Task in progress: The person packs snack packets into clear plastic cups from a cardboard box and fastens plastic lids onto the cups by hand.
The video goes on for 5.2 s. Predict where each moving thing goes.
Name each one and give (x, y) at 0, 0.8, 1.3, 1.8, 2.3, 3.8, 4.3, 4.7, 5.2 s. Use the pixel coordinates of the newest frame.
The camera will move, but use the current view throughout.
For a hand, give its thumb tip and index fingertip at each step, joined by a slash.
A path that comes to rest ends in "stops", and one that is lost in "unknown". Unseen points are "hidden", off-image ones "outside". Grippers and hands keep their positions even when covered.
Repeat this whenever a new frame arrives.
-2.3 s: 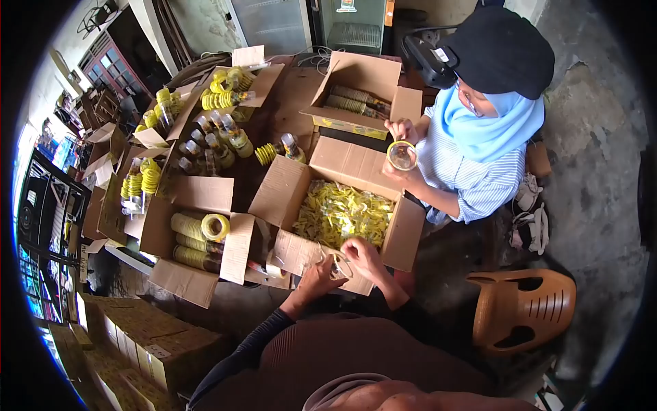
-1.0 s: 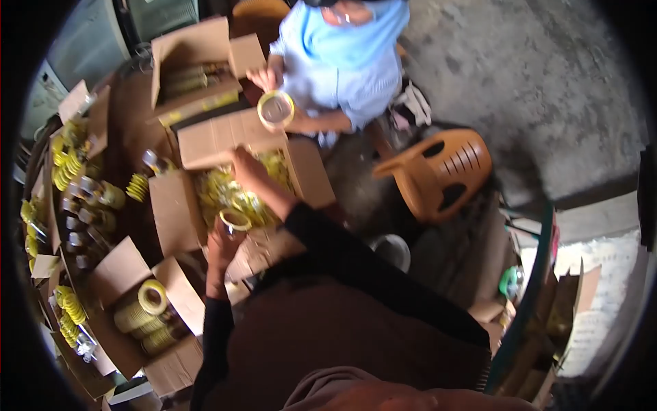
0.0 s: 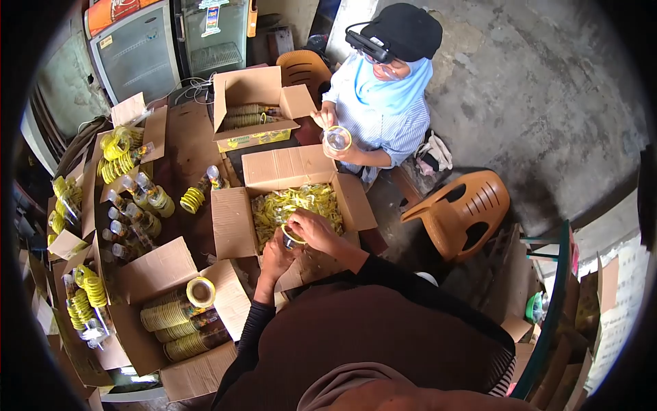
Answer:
clear plastic cup with yellow rim: (294, 235) (298, 232) (295, 234) (303, 233) (306, 241) (310, 236) (292, 228) (306, 224) (304, 208)
left hand: (303, 245)/(285, 231) (302, 241)/(285, 227) (308, 239)/(284, 224) (297, 225)/(294, 215) (300, 234)/(297, 227) (322, 238)/(308, 222) (307, 233)/(292, 216) (319, 227)/(306, 211) (314, 218)/(295, 192)
right hand: (291, 222)/(293, 218) (295, 221)/(296, 215) (315, 202)/(317, 200) (327, 210)/(321, 202) (315, 217)/(313, 210) (324, 219)/(323, 215) (318, 198)/(314, 200) (315, 200)/(314, 202) (320, 203)/(318, 198)

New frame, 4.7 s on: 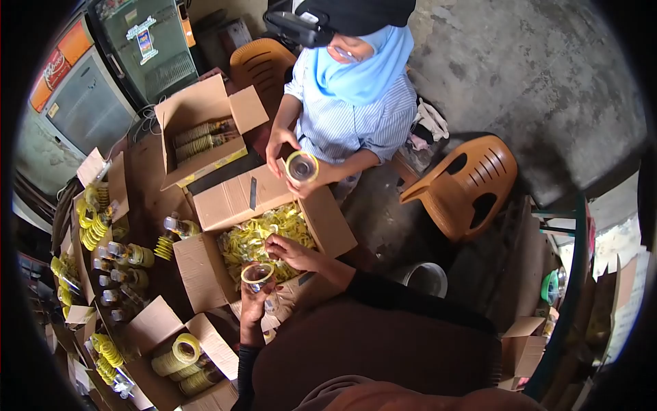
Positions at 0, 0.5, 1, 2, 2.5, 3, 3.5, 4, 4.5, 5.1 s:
clear plastic cup with yellow rim: (259, 279) (251, 265) (242, 271) (231, 276) (237, 280) (239, 283) (245, 283) (253, 280) (236, 285) (243, 284)
left hand: (272, 282)/(258, 262) (265, 273)/(236, 250) (254, 274)/(222, 259) (250, 282)/(220, 259) (255, 286)/(228, 269) (257, 282)/(231, 273) (265, 283)/(237, 273) (271, 286)/(244, 271) (239, 291)/(222, 262) (262, 290)/(227, 266)
right hand: (267, 245)/(266, 248) (274, 245)/(272, 240) (258, 271)/(258, 270) (310, 271)/(302, 263) (291, 258)/(291, 254) (265, 278)/(257, 274) (269, 265)/(267, 263) (267, 262)/(263, 259) (299, 285)/(299, 280) (263, 278)/(260, 274)

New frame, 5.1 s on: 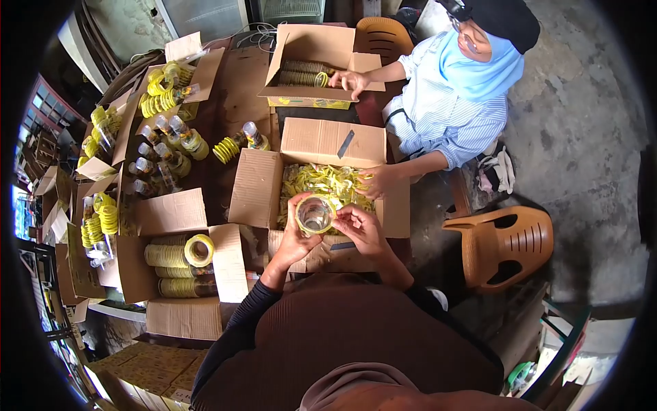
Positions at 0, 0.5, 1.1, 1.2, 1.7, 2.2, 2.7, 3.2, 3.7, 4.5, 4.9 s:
clear plastic cup with yellow rim: (314, 215) (316, 225) (320, 222) (320, 221) (301, 215) (300, 215) (322, 242) (346, 244) (376, 260) (395, 274) (387, 274)
flat metal blade: (342, 246) (342, 246) (342, 246) (342, 246) (342, 246) (342, 246) (346, 249) (387, 251) (443, 294) (445, 294) (453, 290)
left hand: (328, 229)/(309, 190) (326, 241)/(325, 207) (324, 233)/(315, 198) (323, 231)/(314, 198) (318, 227)/(300, 196) (304, 225)/(302, 197) (305, 228)/(314, 212) (351, 255)/(345, 251) (379, 268)/(376, 267) (396, 277)/(393, 275) (392, 278)/(384, 273)
right hand: (335, 219)/(333, 214) (356, 211)/(358, 211) (331, 214)/(334, 210) (330, 212)/(333, 210) (339, 204)/(339, 199) (346, 227)/(346, 220) (355, 240)/(356, 232) (384, 240)/(384, 235) (419, 263)/(418, 261) (416, 271)/(414, 265) (415, 264)/(417, 260)

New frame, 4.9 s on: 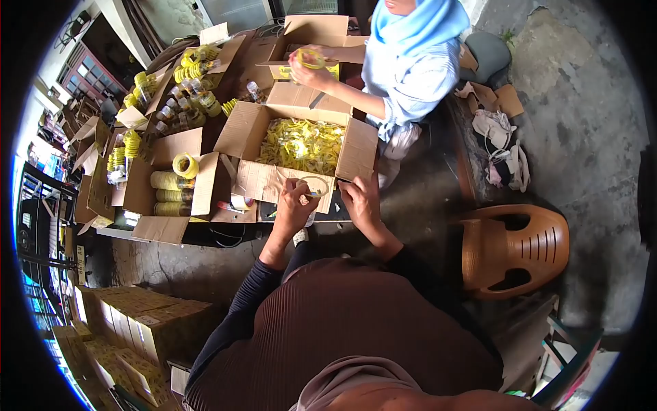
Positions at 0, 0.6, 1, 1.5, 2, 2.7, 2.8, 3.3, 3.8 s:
clear plastic cup with yellow rim: (312, 191) (310, 202) (314, 201) (321, 213) (309, 199) (313, 200) (311, 200) (268, 178) (259, 172)
flat metal blade: (340, 183) (320, 183) (325, 183) (324, 183) (346, 207) hidden hidden hidden hidden
left hand: (316, 197)/(309, 190) (312, 192)/(302, 188) (315, 193)/(304, 192) (315, 201)/(308, 195) (313, 205)/(306, 202) (311, 211)/(307, 206) (311, 209)/(304, 204) (269, 184)/(252, 159) (255, 178)/(246, 145)
right hand: (343, 189)/(342, 181) (332, 197)/(330, 186) (340, 199)/(339, 190) (333, 199)/(332, 190) (353, 212)/(355, 206) (327, 187)/(327, 188) (324, 186)/(324, 188) (306, 157)/(307, 155) (254, 157)/(253, 150)

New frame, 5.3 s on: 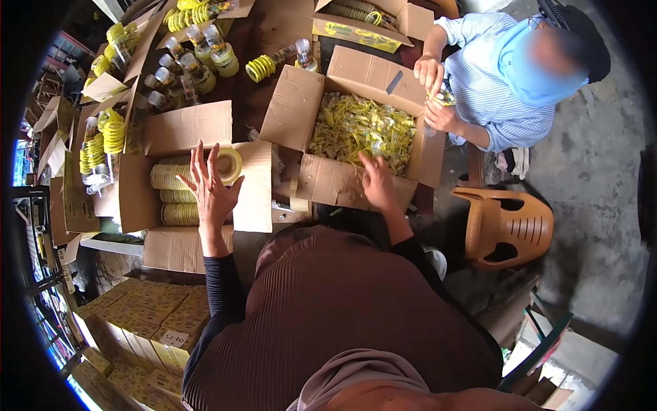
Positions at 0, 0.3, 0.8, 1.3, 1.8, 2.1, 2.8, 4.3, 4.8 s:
stack of yellow-rimmed plastic cups: (267, 66) (267, 66) (267, 66) (267, 66) (267, 66) (267, 66) (267, 66) (249, 51) (346, 122)
left hand: (234, 176)/(217, 141) (251, 180)/(221, 144) (256, 198)/(230, 170) (265, 279)/(247, 262) (277, 289)/(264, 272) (287, 255)/(277, 233) (310, 143)/(306, 122) (239, 61)/(242, 64) (316, 123)/(312, 122)
right hand: (364, 172)/(358, 159) (362, 183)/(354, 171) (342, 222)/(339, 217) (347, 212)/(346, 210) (342, 213)/(340, 208) (333, 210)/(334, 206) (362, 176)/(366, 167) (366, 186)/(373, 164) (392, 167)/(416, 133)

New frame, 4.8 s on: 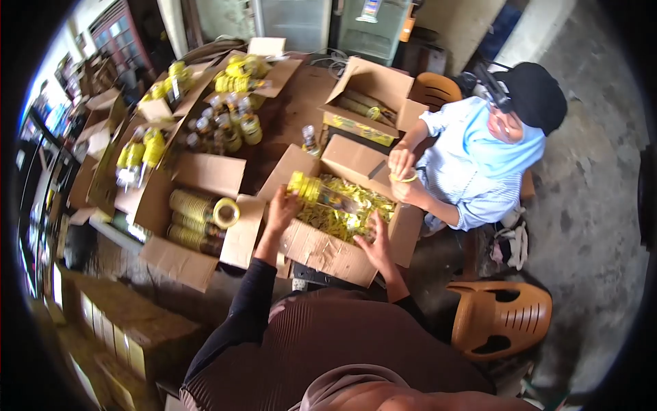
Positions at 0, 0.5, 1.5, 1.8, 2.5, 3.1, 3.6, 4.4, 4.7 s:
stack of yellow-rimmed plastic cups: (319, 192) (327, 217) (315, 188) (312, 190) (323, 191) stops
clear plastic cup with yellow rim: hidden hidden (362, 256) (399, 283) (438, 371) (429, 401) (436, 386) (410, 312) (360, 274)
left hand: (296, 189)/(295, 189) (319, 216)/(291, 198) (323, 197)/(311, 166) (321, 202)/(308, 177) (331, 246)/(326, 234) (340, 280)/(338, 270) (338, 287)/(336, 277) (364, 308)/(361, 286) (366, 292)/(371, 264)
right hand: (354, 235)/(378, 208) (343, 244)/(350, 224) (359, 272)/(374, 258) (397, 295)/(409, 288) (441, 376)/(446, 375) (440, 394)/(441, 397) (446, 390)/(442, 392) (421, 329)/(419, 321) (374, 290)/(371, 280)

